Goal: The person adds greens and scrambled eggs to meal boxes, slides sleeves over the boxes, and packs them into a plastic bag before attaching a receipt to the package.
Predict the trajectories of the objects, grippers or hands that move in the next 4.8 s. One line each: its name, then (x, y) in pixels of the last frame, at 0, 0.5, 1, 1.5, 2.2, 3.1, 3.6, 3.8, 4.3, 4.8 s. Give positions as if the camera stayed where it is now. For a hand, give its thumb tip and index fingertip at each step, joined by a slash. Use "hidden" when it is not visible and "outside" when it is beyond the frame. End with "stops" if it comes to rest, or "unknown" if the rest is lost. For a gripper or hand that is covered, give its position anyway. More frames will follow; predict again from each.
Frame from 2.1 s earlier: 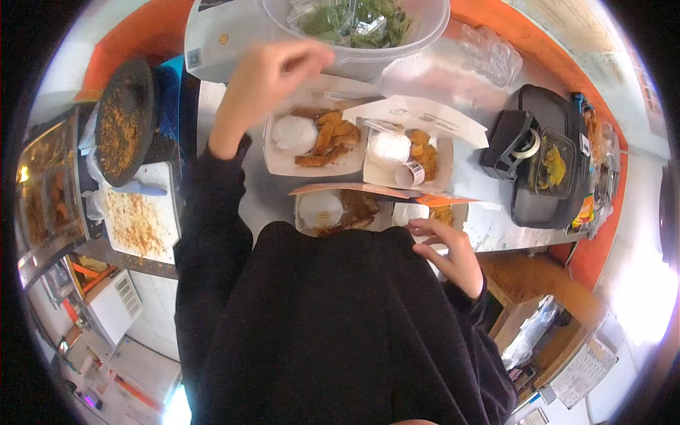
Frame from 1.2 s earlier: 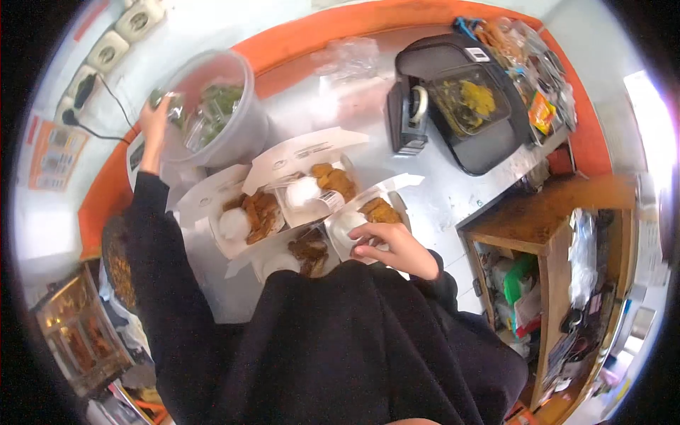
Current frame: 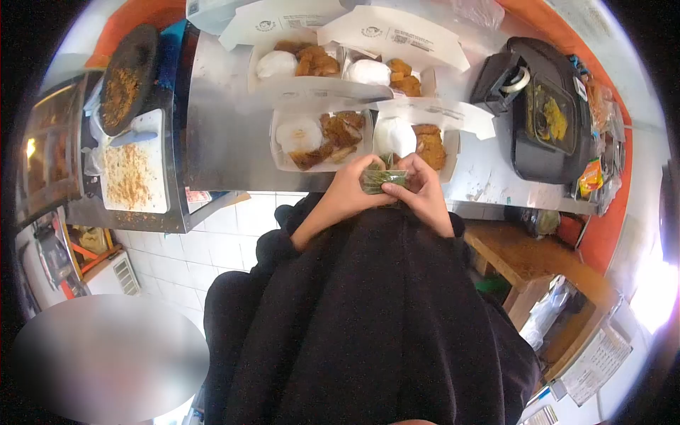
orange meal box with rice and chicken: (319, 138) (319, 138) (319, 138) (319, 138) (330, 134) (309, 109) (316, 137) stops
small packet of greens: hidden (417, 146) (422, 131) stops
small packet of greens: hidden (347, 141) (300, 129) (290, 116) stops
small packet of greens: hidden hidden hidden (346, 151) (360, 96) stops
white paper receipt: hidden hidden hidden hidden hidden hidden hidden hidden (486, 97) (475, 145)
left hand: (394, 200)/(381, 175) (358, 142)/(349, 131) (292, 135)/(301, 114) (327, 148)/(315, 124) (288, 102)/(286, 102) (256, 83)/(251, 71) (267, 70)/(267, 66) (262, 60)/(258, 48) (477, 160)/(459, 113) (477, 157)/(467, 134)
right hand: (385, 185)/(392, 176) (434, 139)/(442, 148) (420, 128)/(416, 116) (325, 142)/(323, 118) (351, 51)/(359, 45) outside (370, 71)/(369, 73) (390, 102)/(383, 99) (468, 124)/(475, 101) (501, 116)/(512, 108)

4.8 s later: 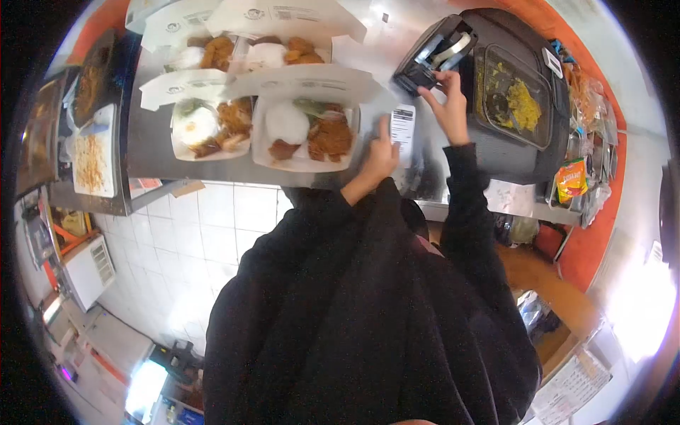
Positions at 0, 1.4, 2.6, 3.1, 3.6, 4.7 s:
black tape dispenser: (436, 55) (431, 74) stops
black mesh food cover: (510, 96) (531, 77) (561, 36) stops
metal serving scoop: (497, 104) (497, 104) (526, 114) (495, 103) (524, 100) (520, 104)
left hand: (397, 142)/(382, 114) (414, 149)/(408, 134) (493, 110)/(487, 105) stops
right hand: (423, 88)/(438, 77) (556, 149)/(540, 150) (525, 129)/(523, 132) (503, 112)/(504, 114) (523, 114)/(521, 119) (510, 113)/(511, 118)

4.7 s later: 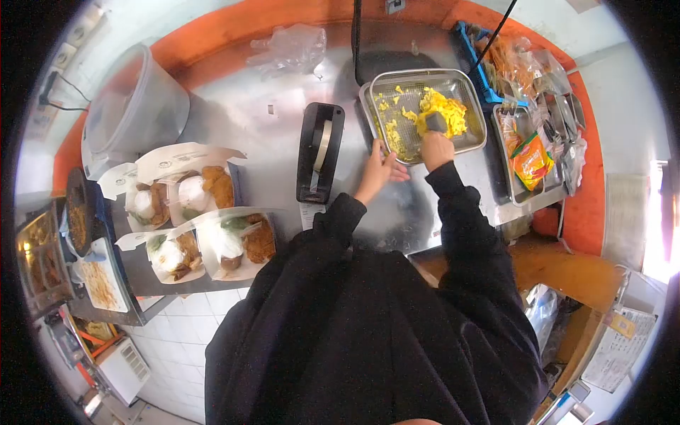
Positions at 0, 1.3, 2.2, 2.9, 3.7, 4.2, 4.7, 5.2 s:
metal serving scoop: (435, 122) (405, 152) (405, 152) (278, 244) (237, 252) (427, 140) (410, 137) (401, 148)
left hand: (394, 153)/(388, 149) (395, 155)/(389, 152) (395, 158)/(391, 152) (245, 294)/(244, 286) (263, 286)/(266, 278) (386, 175)/(379, 172) (389, 158)/(384, 156) (388, 159)/(384, 155)
right hand: (424, 140)/(427, 144) (421, 167)/(421, 164) (421, 157)/(419, 164) (307, 245)/(301, 238) (255, 271)/(256, 265) (431, 157)/(433, 158) (430, 147)/(427, 149) (414, 163)/(414, 163)

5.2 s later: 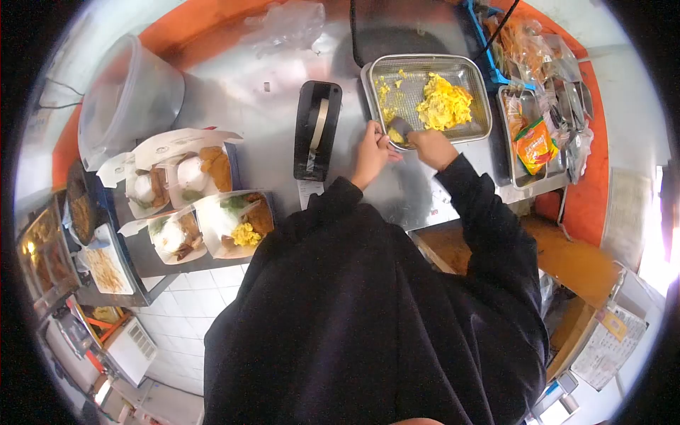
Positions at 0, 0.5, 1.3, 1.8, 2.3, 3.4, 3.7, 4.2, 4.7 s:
metal serving scoop: (401, 127) (401, 103) (172, 180) (464, 105) (400, 120) (190, 256) (166, 264) (206, 190) (426, 102)
left hand: (387, 137)/(382, 133) (328, 166)/(325, 153) (206, 232)/(205, 226) (381, 139)/(371, 132) (386, 138)/(385, 127) (187, 275)/(186, 269) (180, 267)/(182, 256) (191, 260)/(189, 254) (396, 142)/(386, 136)
right hand: (413, 143)/(414, 143) (428, 112)/(422, 114) (207, 177)/(208, 171) (459, 124)/(460, 124) (394, 147)/(398, 149) (225, 228)/(225, 228) (193, 245)/(193, 238) (261, 188)/(258, 182) (419, 119)/(421, 119)

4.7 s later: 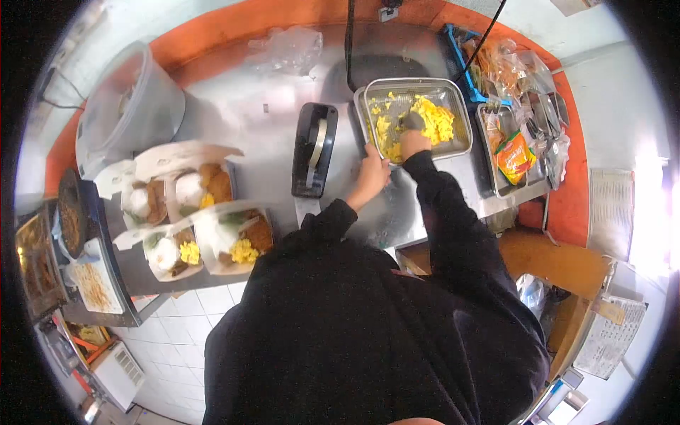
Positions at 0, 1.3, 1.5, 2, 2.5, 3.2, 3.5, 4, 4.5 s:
orange meal box with rice and katsu: (235, 240) (235, 240) (235, 240) (234, 241) (227, 242) (218, 257) (227, 250) (225, 233) (232, 239)
metal serving scoop: (412, 122) (391, 143) (400, 117) (181, 171) (152, 191) (424, 129) (417, 133) stops
red pen: (192, 151) (192, 151) (192, 151) (192, 151) (192, 151) (192, 151) (192, 151) (192, 151) (193, 132)
left hand: (387, 159)/(377, 154) (388, 160)/(377, 153) (368, 178)/(358, 162) (202, 236)/(182, 234) (206, 242)/(188, 236) (274, 224)/(261, 209) (248, 240)/(239, 233) (192, 213)/(174, 198) (215, 217)/(200, 202)
right hand: (405, 139)/(408, 139) (414, 145)/(409, 148) (421, 130)/(412, 126) (182, 176)/(185, 181) (154, 203)/(153, 195) (421, 137)/(425, 130) (260, 156)/(255, 149) (216, 200)/(216, 196) (213, 135)/(215, 134)

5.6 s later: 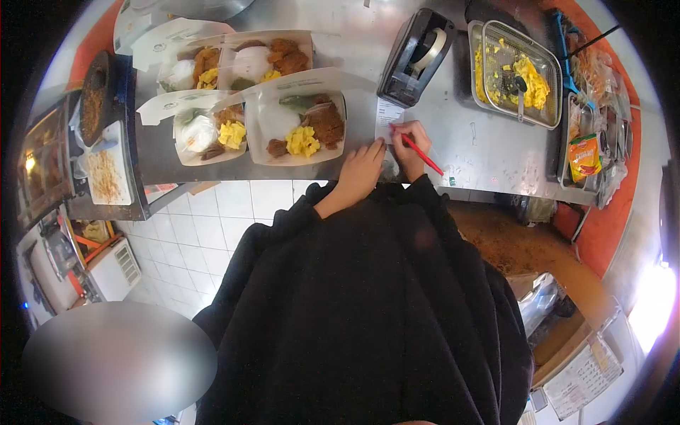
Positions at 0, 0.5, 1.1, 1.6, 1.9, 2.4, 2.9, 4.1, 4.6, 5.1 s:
orange meal box with rice and katsu: (297, 125) (297, 125) (297, 125) (314, 131) (314, 124) (311, 130) (313, 128) (318, 119) (319, 117) (312, 120)
red pen: (419, 151) (417, 153) hidden hidden hidden (422, 92) stops
left hand: (381, 170)/(383, 146) (380, 171)/(382, 146) (261, 175)/(263, 170) (284, 177)/(257, 167) (290, 153)/(277, 133) (304, 171)/(273, 139) (295, 163)/(278, 138) (318, 158)/(319, 153) (320, 160)/(322, 151) (321, 158)/(327, 143)
right hand: (398, 131)/(401, 132) (396, 132)/(399, 131) (392, 98)/(412, 76) (348, 126)/(334, 119) (340, 114)/(326, 101) (341, 149)/(328, 97) (346, 149)/(318, 120) (417, 90)/(404, 89) (382, 132)/(376, 131) (341, 139)/(327, 112)

